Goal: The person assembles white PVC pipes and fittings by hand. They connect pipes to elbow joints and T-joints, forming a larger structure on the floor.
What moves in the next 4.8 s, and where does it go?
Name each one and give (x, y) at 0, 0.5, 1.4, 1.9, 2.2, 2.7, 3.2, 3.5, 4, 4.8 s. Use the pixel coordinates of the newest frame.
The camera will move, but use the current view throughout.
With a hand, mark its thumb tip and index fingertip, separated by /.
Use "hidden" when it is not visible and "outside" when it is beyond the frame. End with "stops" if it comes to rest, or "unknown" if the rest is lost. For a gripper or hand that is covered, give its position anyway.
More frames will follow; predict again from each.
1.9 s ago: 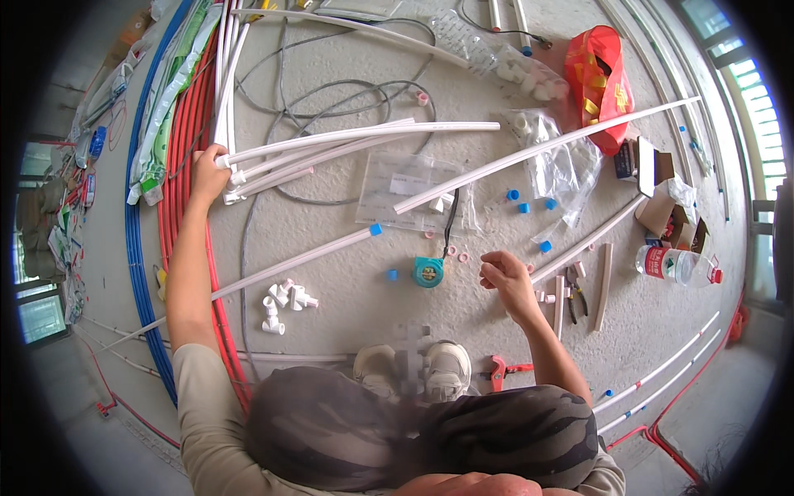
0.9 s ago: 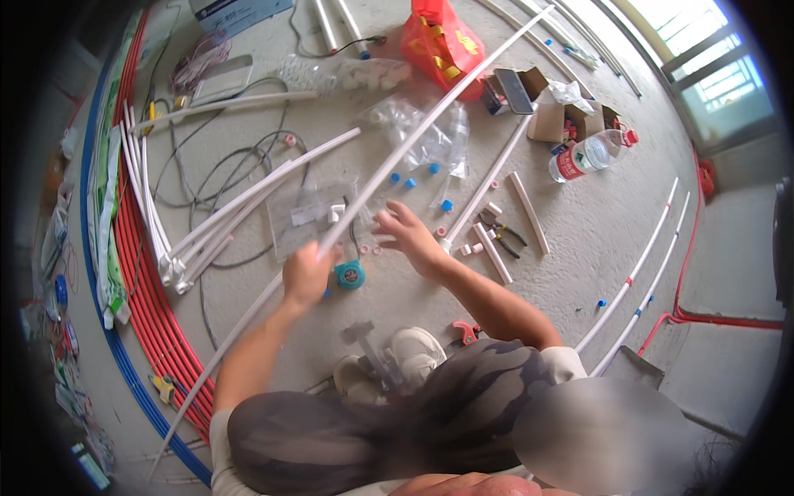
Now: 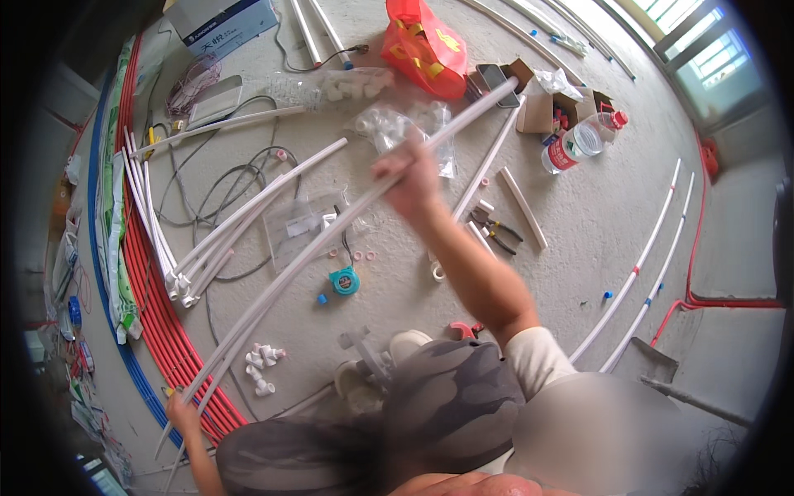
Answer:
long white pipe with red stripe: (323, 241) (248, 322) (246, 307) hidden (73, 266) (246, 293) (230, 325) (231, 333) (224, 338) (235, 346)
left hand: (186, 395)/(184, 398) (196, 351)/(192, 366) (183, 358)/(180, 369) unknown
right hand: (409, 131)/(403, 159) (390, 189)/(383, 218) (427, 171)/(419, 162) (363, 187)/(355, 185) (333, 209)/(326, 204) (364, 204)/(357, 199) (329, 270)/(324, 258) (334, 272)/(335, 255) (339, 281)/(338, 265) (367, 254)/(361, 249)

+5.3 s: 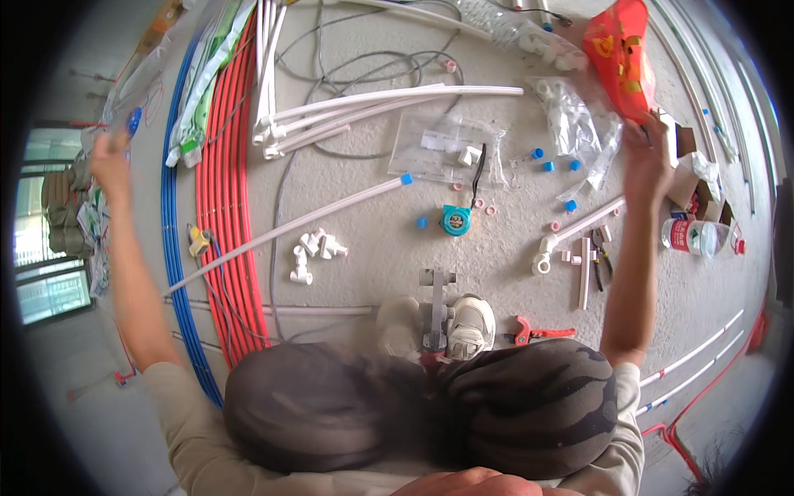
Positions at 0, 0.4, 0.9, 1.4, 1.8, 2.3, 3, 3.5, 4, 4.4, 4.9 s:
long white pipe with red stripe: (289, 212) (281, 202) (270, 188) (260, 221) (290, 220) (300, 227) (277, 251) (269, 265) (227, 270) (189, 269) (270, 270)
white pipe with elbow and T-joint: (595, 216) (595, 216) (595, 216) (595, 216) (595, 216) (593, 211) (594, 216) (608, 242) (577, 216) (624, 259) (582, 227)
right hand: (663, 133)/(650, 115) (512, 146)/(513, 133) (549, 173)/(541, 157) (396, 237)/(403, 222) (548, 247)/(555, 245) (539, 243)/(549, 260) (532, 268)/(542, 242) (497, 288)/(516, 263) (502, 269)/(499, 236) (516, 249)/(523, 219) (497, 303)/(499, 284)

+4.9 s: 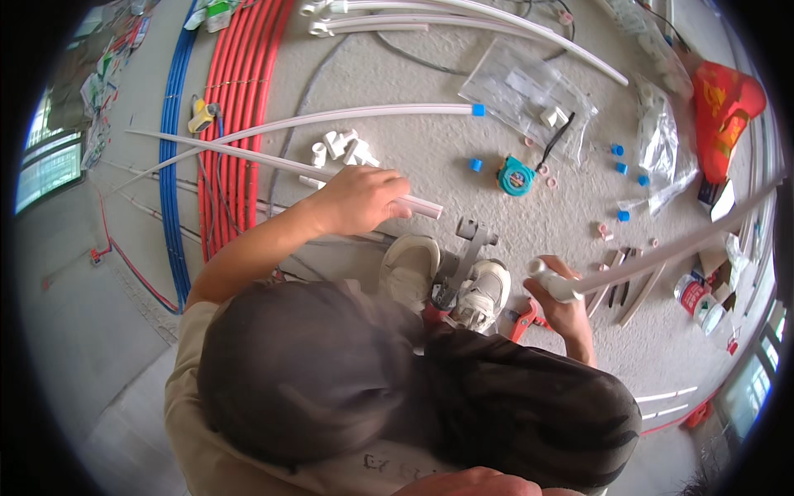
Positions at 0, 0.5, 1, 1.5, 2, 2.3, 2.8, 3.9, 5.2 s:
long white pipe with red stripe: (283, 164) (285, 167) (310, 170) (313, 168) (313, 166) (311, 168) (314, 171) (305, 168) (295, 166)
white pipe with elbow and T-joint: (645, 260) (627, 215) (597, 177) (590, 160) (585, 167) (585, 165) (589, 176) (587, 167) (599, 154)
left hand: (401, 215)/(395, 195) (408, 222)/(403, 205) (428, 226)/(411, 212) (429, 227)/(412, 219) (429, 231)/(414, 225) (429, 236)/(414, 229) (428, 241)/(412, 231) (436, 240)/(418, 231) (441, 245)/(423, 229)
right hand: (526, 285)/(535, 266) (502, 272)/(510, 252) (494, 258)/(496, 240) (494, 263)/(493, 246) (489, 265)/(489, 247) (485, 269)/(487, 252) (483, 271)/(485, 254) (488, 266)/(487, 247) (490, 264)/(487, 251)

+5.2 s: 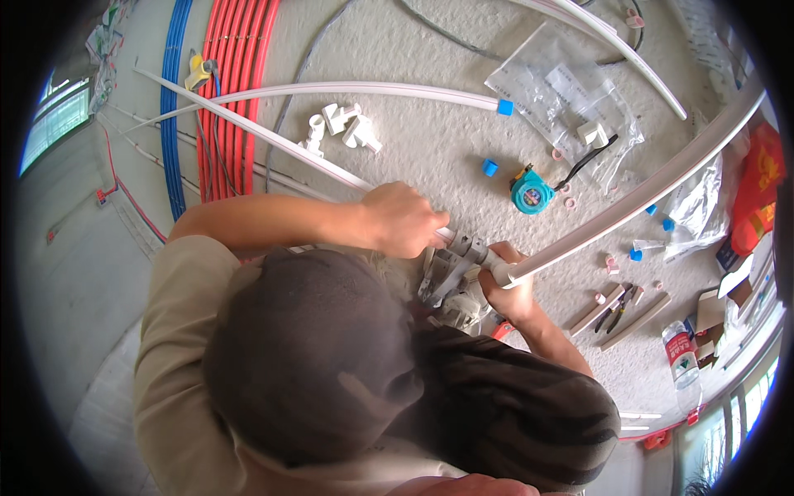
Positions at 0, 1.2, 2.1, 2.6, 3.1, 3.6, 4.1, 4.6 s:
long white pipe with red stripe: (288, 146) (291, 149) (337, 197) (327, 210) (324, 213) (319, 209) (318, 201) (320, 195)
white pipe with elbow and T-joint: (633, 201) (625, 171) (690, 321) (689, 341) (692, 344) (695, 337) (700, 320) (698, 350)
left hand: (437, 246)/(422, 225) (430, 228)/(412, 211) (471, 278)/(469, 256) (460, 300)/(470, 281) (457, 307)/(468, 286) (463, 314)/(450, 291) stops
right hand: (487, 269)/(487, 256) (488, 267)/(496, 248) (546, 319)/(564, 303) (525, 345)/(544, 327) (516, 347)/(540, 325) (514, 347)/(533, 327) (506, 343)/(528, 324) (510, 342)/(526, 323)

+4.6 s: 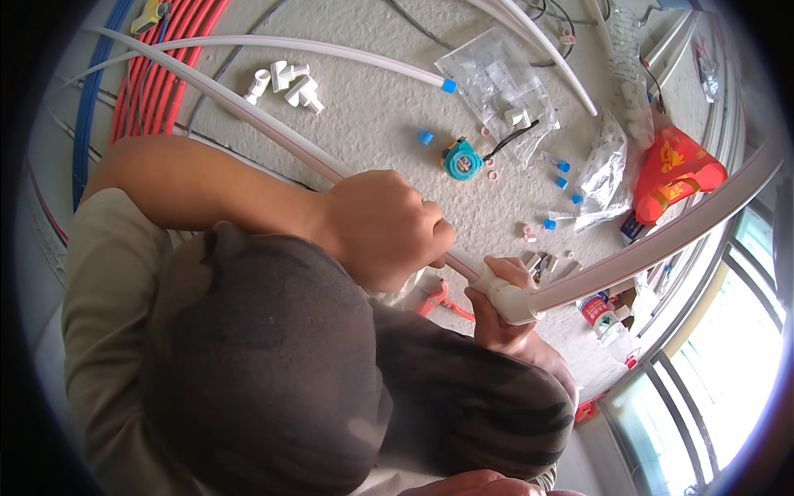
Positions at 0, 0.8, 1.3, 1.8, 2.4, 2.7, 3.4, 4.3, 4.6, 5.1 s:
long white pipe with red stripe: (275, 130) (282, 134) (287, 113) (408, 164) (468, 165) (496, 90) outside outside hidden hidden
white pipe with elbow and T-joint: (645, 252) (639, 268) (647, 269) (648, 269) (657, 272) (678, 285) (708, 327) (693, 326) (735, 344) hidden
left hand: (420, 262)/(413, 240) (407, 259)/(416, 239) (394, 220)/(388, 189) (292, 107)/(253, 89) (309, 63)/(250, 29) unknown
right hand: (466, 290)/(486, 261) (466, 287)/(487, 258) (485, 274)/(509, 250) (541, 296)/(565, 269) (559, 291)/(578, 275) (555, 283)/(578, 263) (483, 304)/(520, 252) (473, 304)/(509, 257) (552, 316)/(546, 246) (595, 327)/(728, 222)

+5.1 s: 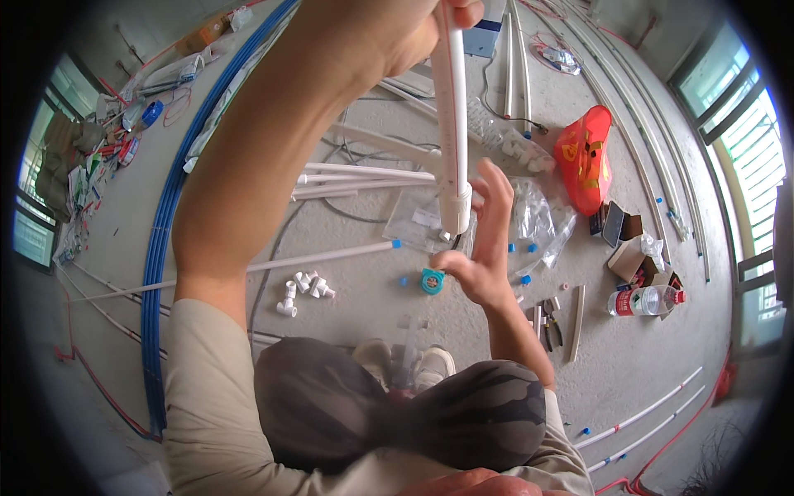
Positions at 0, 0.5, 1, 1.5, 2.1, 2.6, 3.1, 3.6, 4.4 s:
long white pipe with red stripe: (449, 68) (470, 149) (449, 160) (460, 200) (446, 110) (365, 158) (309, 206) (304, 247) (315, 241)
white pipe with elbow and T-joint: (391, 146) (381, 236) (368, 251) (303, 218) (309, 166) (527, 169) (546, 174) (607, 234) (589, 318)
left hand: outside (537, 30)/(516, 49) (494, 62)/(479, 82) (529, 100)/(500, 107) (557, 152)/(516, 144) (310, 77)/(354, 160) (262, 170)/(313, 213) (230, 304)/(279, 272) (288, 256)/(298, 259)
right hand: (427, 266)/(481, 165) (419, 267)/(423, 265) (422, 284)/(422, 278) (417, 292)/(420, 287) (422, 297)/(430, 286) (413, 288)/(509, 224) (430, 274)/(463, 226) (427, 293)/(443, 255) (415, 292)/(447, 270)

